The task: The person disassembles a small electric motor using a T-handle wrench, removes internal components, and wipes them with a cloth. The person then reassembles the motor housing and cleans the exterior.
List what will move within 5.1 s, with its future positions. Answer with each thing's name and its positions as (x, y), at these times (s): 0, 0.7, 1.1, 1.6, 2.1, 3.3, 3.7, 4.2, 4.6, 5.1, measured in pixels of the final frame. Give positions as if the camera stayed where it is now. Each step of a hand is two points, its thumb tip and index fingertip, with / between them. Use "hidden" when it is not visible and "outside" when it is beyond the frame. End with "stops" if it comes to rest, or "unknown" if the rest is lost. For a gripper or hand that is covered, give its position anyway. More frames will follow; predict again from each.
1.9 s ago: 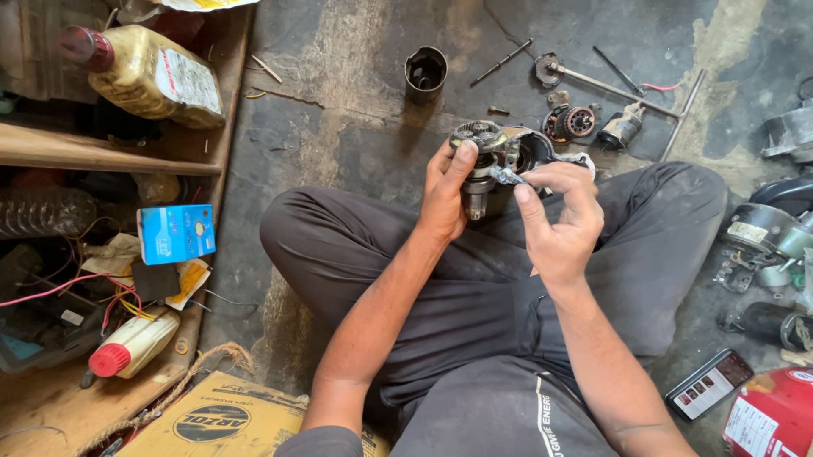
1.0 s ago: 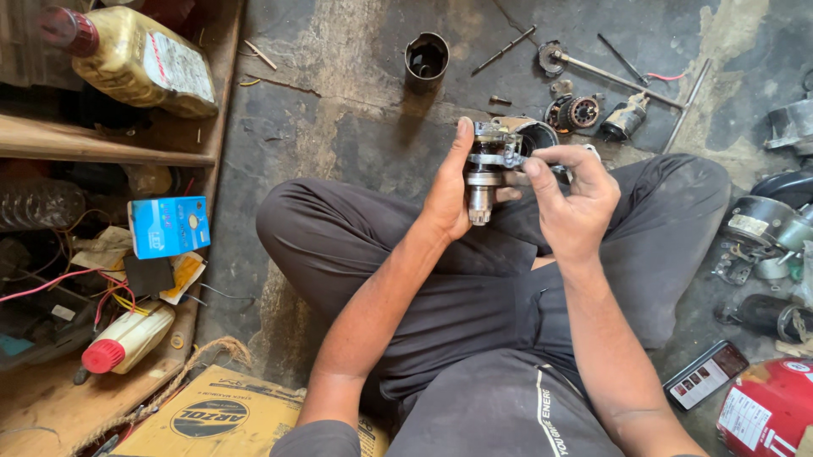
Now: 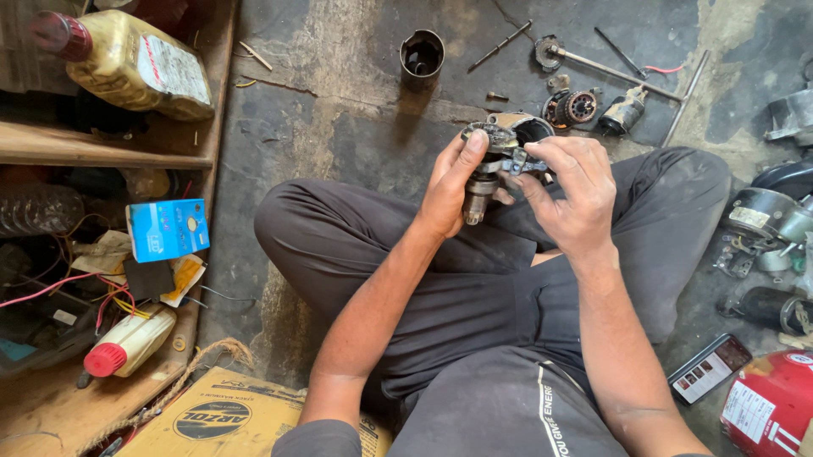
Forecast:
starter drive gear assembly: (484, 168) (480, 163) (474, 157) (483, 155) (478, 146) (462, 155) (464, 158) (420, 157) (443, 114) (473, 114)
gray forked shift lever: (514, 164) (511, 166) (505, 167) (495, 165) hidden hidden hidden (541, 182) (516, 217) (502, 226)
left hand: (476, 136)/(505, 131) (463, 125)/(496, 130) (448, 125)/(493, 126) (464, 142)/(483, 120) (485, 147)/(477, 127) (464, 130)/(468, 124) (464, 133)/(476, 131) (396, 119)/(442, 116) (464, 103)/(432, 73) (449, 87)/(435, 81)
right hand: (514, 174)/(535, 147) (521, 175)/(536, 165) (521, 178)/(531, 165) (496, 178)/(503, 157) (489, 173)/(497, 163) (474, 168)/(478, 149) (478, 169)/(480, 153) (522, 188)/(529, 164) (512, 217)/(510, 203) (493, 231)/(491, 217)

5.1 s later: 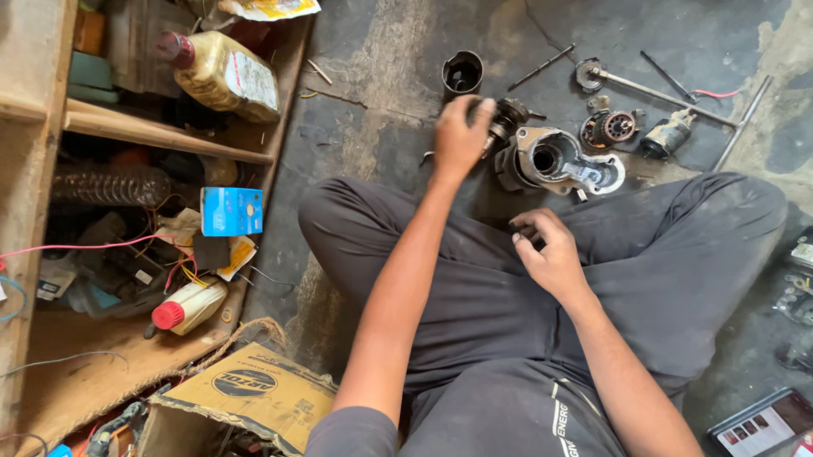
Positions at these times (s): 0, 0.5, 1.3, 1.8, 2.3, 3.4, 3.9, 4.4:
gray forked shift lever: (527, 234) (531, 239) (698, 237) (663, 212) (643, 186) (633, 183) (626, 187) (650, 178)
left hand: (487, 104)/(476, 99) (437, 139)/(432, 132) (646, 263)/(688, 196) (623, 229)/(637, 168) (627, 197)/(642, 133) (610, 173)/(627, 157) (611, 169)/(622, 160) (617, 174)/(636, 148)
right hand: (518, 238)/(517, 224) (520, 242)/(519, 229) (729, 319)/(774, 231) (688, 273)/(786, 222) (690, 243)/(685, 175) (685, 209)/(619, 225) (668, 201)/(614, 174) (648, 197)/(606, 184)

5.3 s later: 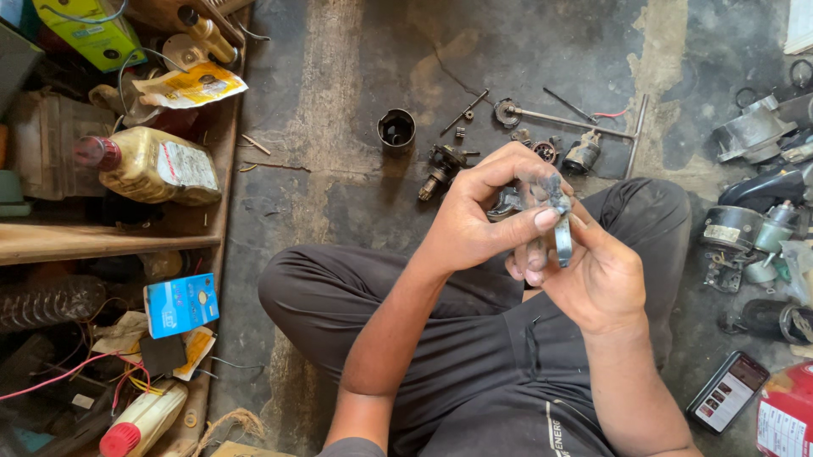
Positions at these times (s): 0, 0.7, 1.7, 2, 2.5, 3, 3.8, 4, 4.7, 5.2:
gray forked shift lever: (560, 218) (567, 211) (571, 214) (581, 215) (561, 211) (573, 197) (568, 201) (571, 215) (603, 228) (583, 237)
left hand: (550, 215)/(555, 193) (558, 221)/(564, 191) (549, 211)/(572, 189) (560, 222)/(570, 194) (552, 217)/(545, 192) (544, 203)/(547, 176) (547, 205)/(545, 183) (553, 215)/(560, 197) (415, 176)/(406, 170) (439, 188)/(414, 157)
right hand: (581, 216)/(541, 195) (609, 220)/(590, 202) (608, 210)/(576, 188) (595, 215)/(557, 196) (607, 221)/(556, 203) (586, 247)/(588, 189) (570, 250)/(592, 191) (605, 246)/(597, 196) (613, 216)/(611, 193) (590, 226)/(591, 211)

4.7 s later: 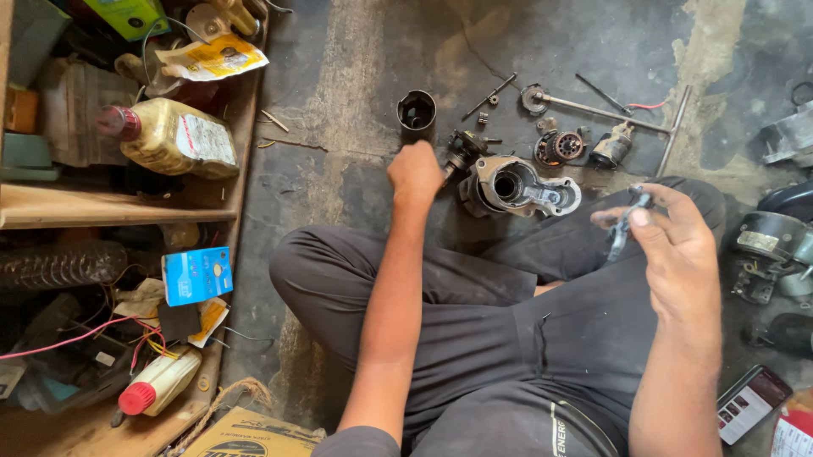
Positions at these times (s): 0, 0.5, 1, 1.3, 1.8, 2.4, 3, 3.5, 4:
starter drive gear assembly: (461, 152) (461, 152) (467, 140) (471, 140) (480, 137) (456, 163) (440, 238) (447, 211) (462, 211)
gray forked shift lever: (625, 225) (603, 233) (600, 234) (595, 236) (591, 239) (619, 219) (564, 194) (560, 188) (559, 182)
left hand: (434, 161)/(425, 153) (458, 174)/(435, 140) (465, 163)/(451, 127) (467, 160)/(465, 118) (479, 148)/(465, 106) (409, 101)/(464, 80) (484, 148)/(543, 130) (480, 143)/(545, 135) (486, 137)/(554, 136)
right hand: (637, 213)/(637, 189) (612, 222)/(613, 207) (611, 220)/(611, 210) (609, 223)/(608, 214) (612, 225)/(612, 219) (651, 215)/(645, 213) (603, 181)/(611, 188) (593, 196)/(603, 183) (583, 193)/(610, 184)

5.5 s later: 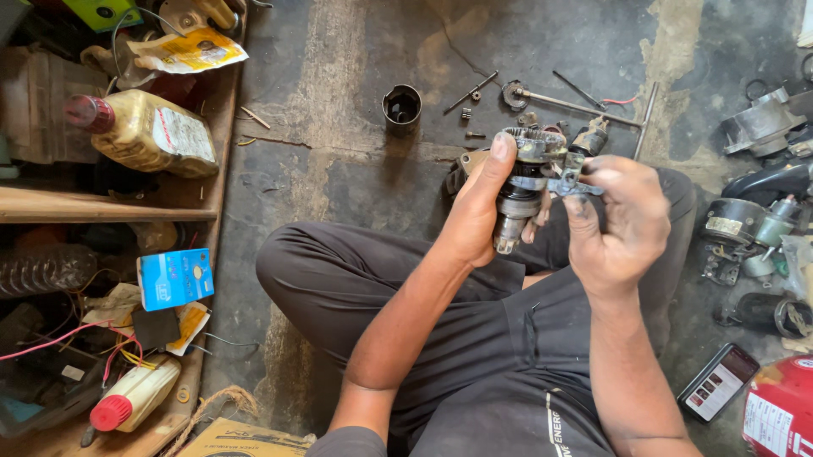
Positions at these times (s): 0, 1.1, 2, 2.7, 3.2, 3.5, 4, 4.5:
starter drive gear assembly: (525, 182) (532, 197) (521, 194) stops
gray forked shift lever: (563, 185) (577, 197) (560, 200) (561, 202) (561, 202) (555, 201) (552, 207) (552, 217)
left hand: (498, 135)/(557, 162) (527, 167)/(554, 164) (510, 158)/(546, 166) (511, 157)/(549, 164) (513, 160)/(551, 165) (510, 156)/(552, 164) (495, 140)/(567, 177) (489, 149)/(561, 191)
right hand: (565, 198)/(603, 179) (568, 210)/(620, 177) (576, 203)/(597, 191) (580, 203)/(600, 195) (584, 201)/(604, 189) (577, 204)/(596, 196) (577, 213)/(593, 208) (563, 229)/(583, 217)

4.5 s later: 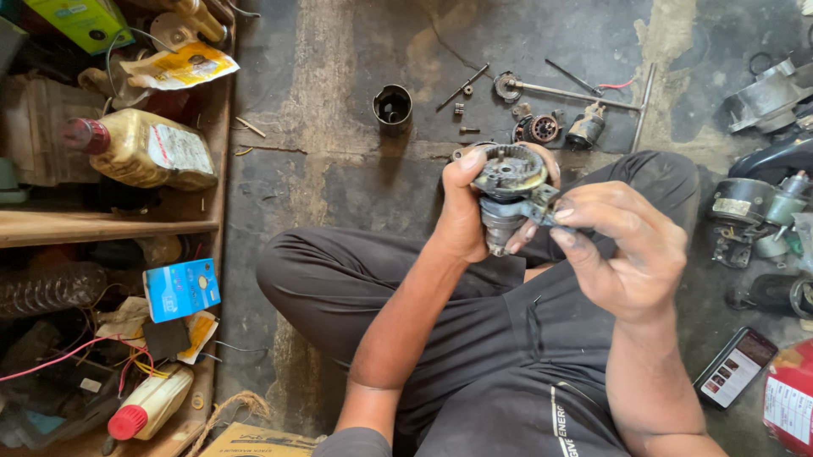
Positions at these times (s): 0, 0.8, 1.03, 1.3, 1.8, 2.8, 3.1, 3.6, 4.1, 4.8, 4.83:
starter drive gear assembly: (507, 194) (479, 180) (492, 177) (476, 172) (487, 173) (509, 175) (506, 174) (517, 172) (474, 185) (528, 198) (528, 198)
gray forked shift lever: (535, 212) (589, 136) (577, 125) (571, 124) (563, 97) (539, 102) stops
left hand: (472, 145)/(549, 183) (436, 123)/(517, 151) (458, 128)/(524, 141) (440, 123)/(507, 133) (442, 134)/(518, 130) (488, 163)/(528, 142) (487, 156)/(525, 140) (493, 148)/(532, 145) (418, 119)/(515, 154) (500, 135)/(578, 179) (503, 135)/(579, 180)
right hand: (550, 222)/(569, 210) (598, 144)/(613, 135) (584, 137)/(600, 127) (600, 123)/(604, 117) (585, 111)/(586, 97) (537, 190)/(550, 161) (528, 189)/(560, 158) (543, 173)/(568, 165) (549, 195)/(566, 180) (498, 223)/(524, 203) (497, 223)/(523, 203)

